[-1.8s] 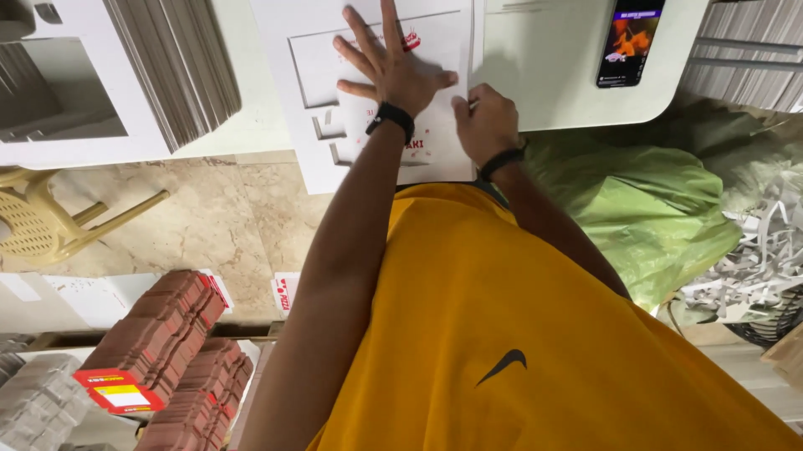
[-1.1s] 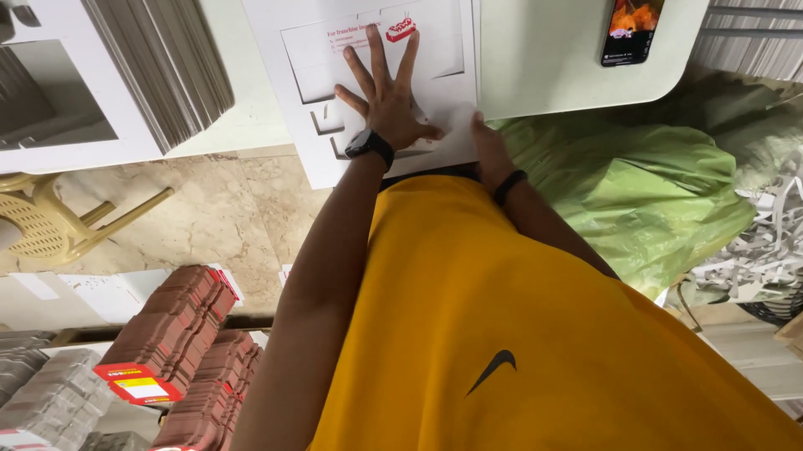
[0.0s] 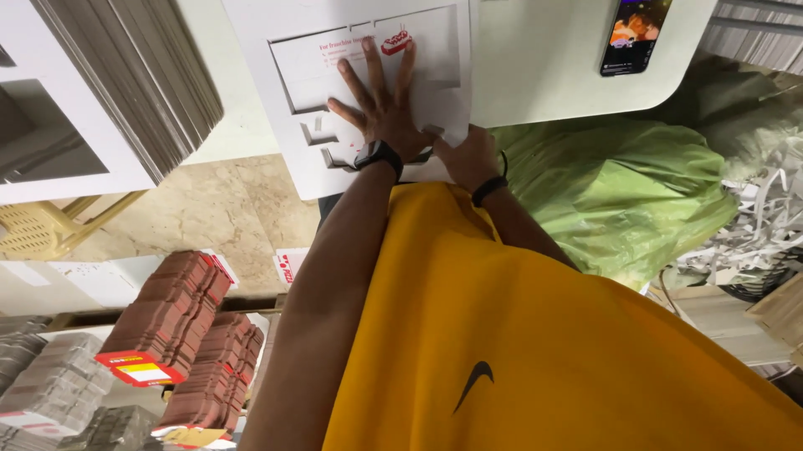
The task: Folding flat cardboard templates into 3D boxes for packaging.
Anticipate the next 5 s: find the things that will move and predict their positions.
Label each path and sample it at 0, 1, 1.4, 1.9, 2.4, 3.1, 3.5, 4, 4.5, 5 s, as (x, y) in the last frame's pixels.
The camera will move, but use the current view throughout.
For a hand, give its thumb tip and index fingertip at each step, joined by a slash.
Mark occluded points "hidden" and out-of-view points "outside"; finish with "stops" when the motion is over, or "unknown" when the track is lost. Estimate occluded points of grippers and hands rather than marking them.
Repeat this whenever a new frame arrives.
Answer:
stack of white die-cut cardboard sheets with red print: (361, 73) (362, 79) (354, 74) (356, 76) (354, 79) (360, 94) (363, 75) (360, 58) (355, 62) (340, 57)
left hand: (450, 137)/(408, 49) (453, 118)/(382, 34) (454, 120)/(379, 29) (452, 121)/(381, 29) (434, 118)/(384, 26) (406, 105)/(385, 32) (433, 91)/(382, 24) (411, 110)/(396, 47) (384, 195)/(391, 172) (372, 189)/(377, 159)
right hand: (433, 141)/(443, 144) (456, 92)/(474, 118) (440, 99)/(453, 122) (436, 98)/(451, 112) (440, 100)/(470, 123) (426, 111)/(433, 114) (449, 94)/(458, 119) (456, 162)/(463, 151) (461, 158)/(450, 154) (401, 138)/(412, 127)

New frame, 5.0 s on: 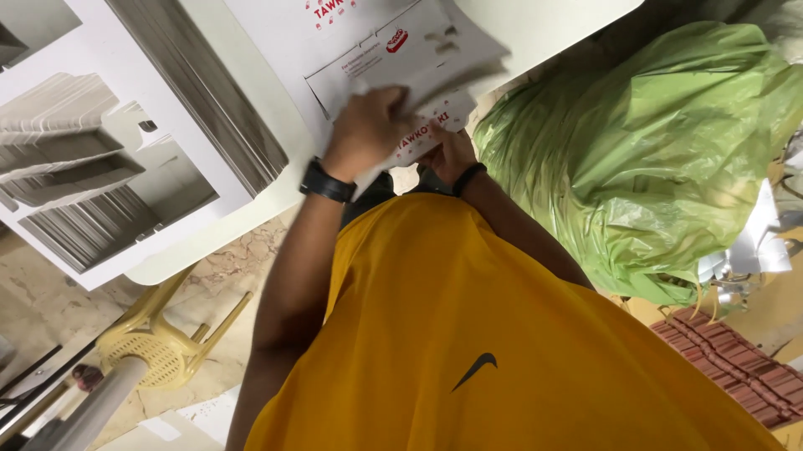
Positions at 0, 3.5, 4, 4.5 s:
stack of white die-cut cardboard sheets with red print: (358, 60) outside outside (361, 31)
right hand: (430, 124)/(436, 117) (457, 9)/outside (447, 10)/(453, 34) (442, 49)/(451, 57)

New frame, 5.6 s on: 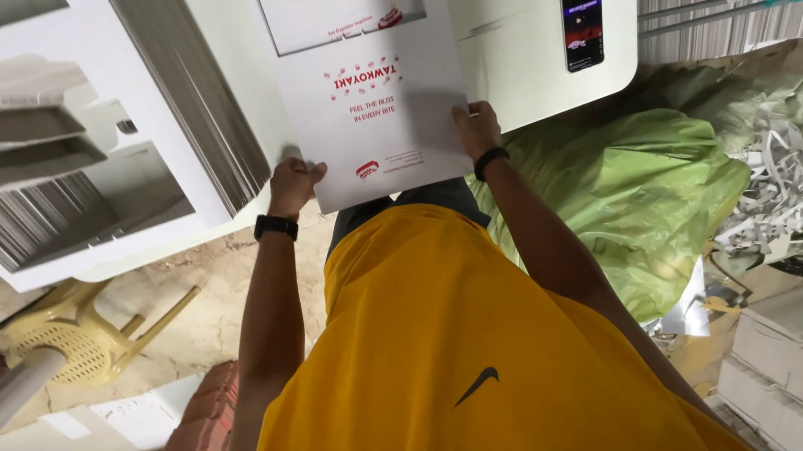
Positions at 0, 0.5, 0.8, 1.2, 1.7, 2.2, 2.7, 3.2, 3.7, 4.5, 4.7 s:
stack of white die-cut cardboard sheets with red print: (370, 85) (370, 86) (368, 98) (366, 98) (361, 94) (359, 93) (359, 101) (366, 112) (369, 116) (370, 117) (372, 124)
left hand: (324, 166)/(308, 171) (328, 165)/(315, 168) (325, 157)/(310, 163) (323, 161)/(305, 169) (314, 168)/(304, 167) (321, 180)/(310, 176) (339, 173)/(322, 184) (319, 209)/(335, 192) (327, 210)/(345, 201) (345, 202)/(348, 208) (406, 177)/(403, 182)
right hand: (451, 107)/(465, 109) (366, 145)/(370, 143) (325, 172)/(346, 181) (311, 166)/(330, 176) (315, 166)/(331, 172) (311, 163)/(332, 169) (317, 167)/(334, 173) (319, 173)/(339, 184) (361, 182)/(384, 181) (362, 178)/(384, 179) (368, 179)/(388, 180)

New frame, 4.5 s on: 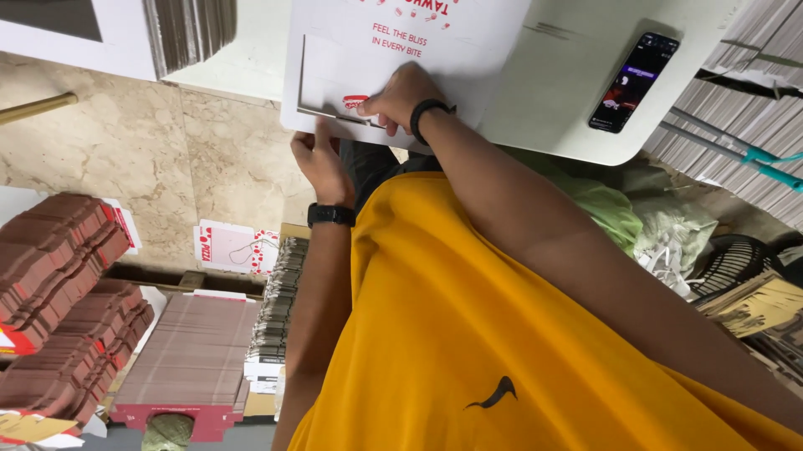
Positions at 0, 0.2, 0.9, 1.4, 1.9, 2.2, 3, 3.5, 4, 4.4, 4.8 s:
stack of white die-cut cardboard sheets with red print: (401, 44) (398, 53) (400, 83) (403, 82) (397, 76) (394, 68) (408, 38) (405, 21) (410, 10) (423, 28) (420, 6)
left hand: (320, 121)/(318, 128) (399, 132)/(392, 134) (409, 132)/(396, 137) (407, 127)/(394, 143) (420, 128)/(416, 158) (409, 132)/(408, 152) (424, 123)/(478, 34) (421, 118)/(459, 41) outside outside (322, 17)/outside
right hand: (356, 112)/(380, 127) (362, 116)/(384, 132) (421, 136)/(423, 48) (420, 132)/(424, 46) (442, 107)/(417, 39) (422, 122)/(412, 35) (458, 132)/(432, 166) (452, 138)/(433, 163) (436, 128)/(474, 125) (389, 26)/(387, 49) outside/(355, 24)

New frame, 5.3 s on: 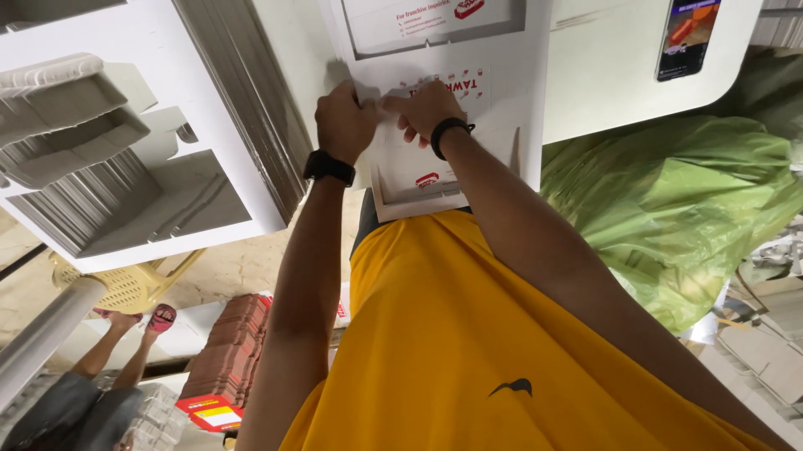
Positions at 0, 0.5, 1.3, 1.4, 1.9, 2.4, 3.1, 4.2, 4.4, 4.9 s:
stack of white die-cut cardboard sheets with red print: (439, 85) (449, 88) (434, 77) (434, 79) (440, 94) (443, 93) (444, 102) (442, 93) (444, 96) (446, 98)
left hand: (363, 100)/(359, 110) (402, 111)/(389, 107) (360, 103)/(351, 96) (358, 105)/(351, 102) (368, 102)/(354, 111) (379, 87)/(361, 111) (373, 109)/(364, 105) (356, 112)/(356, 121) (367, 119)/(354, 98) (381, 96)/(353, 81)
right hand: (382, 106)/(399, 124) (393, 101)/(404, 130) (388, 109)/(400, 127) (390, 110)/(403, 130) (394, 112)/(409, 122) (394, 111)/(407, 130) (388, 110)/(402, 128) (391, 112)/(407, 117) (407, 124)/(408, 131) (388, 112)/(402, 131)

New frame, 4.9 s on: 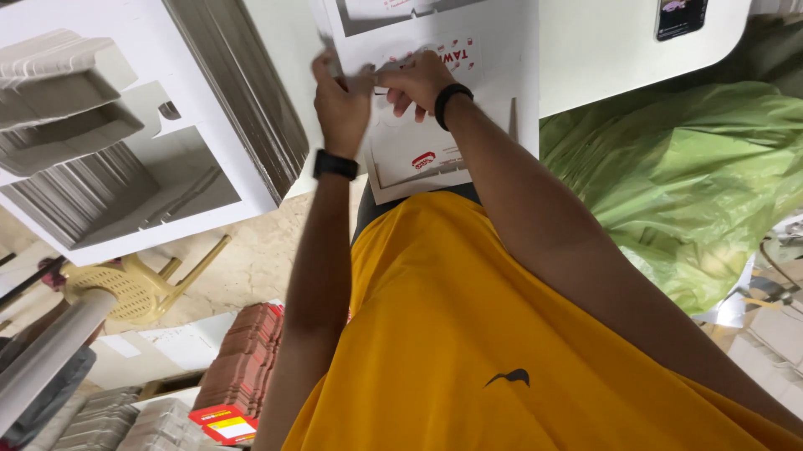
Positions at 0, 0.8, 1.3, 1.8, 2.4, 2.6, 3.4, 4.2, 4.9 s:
left hand: (367, 68)/(337, 55) (371, 44)/(359, 65) (353, 71)/(346, 77) (366, 83)/(350, 71) (362, 65)/(353, 77) (363, 68)/(349, 84) (379, 51)/(365, 79) (360, 110)/(348, 96) (366, 112)/(353, 115)
right hand: (373, 81)/(390, 102) (380, 78)/(389, 94) (371, 74)/(387, 89) (377, 82)/(394, 107) (378, 75)/(393, 90) (379, 74)/(392, 90) (380, 77)/(391, 93) (381, 123)/(397, 140) (376, 115)/(395, 135)

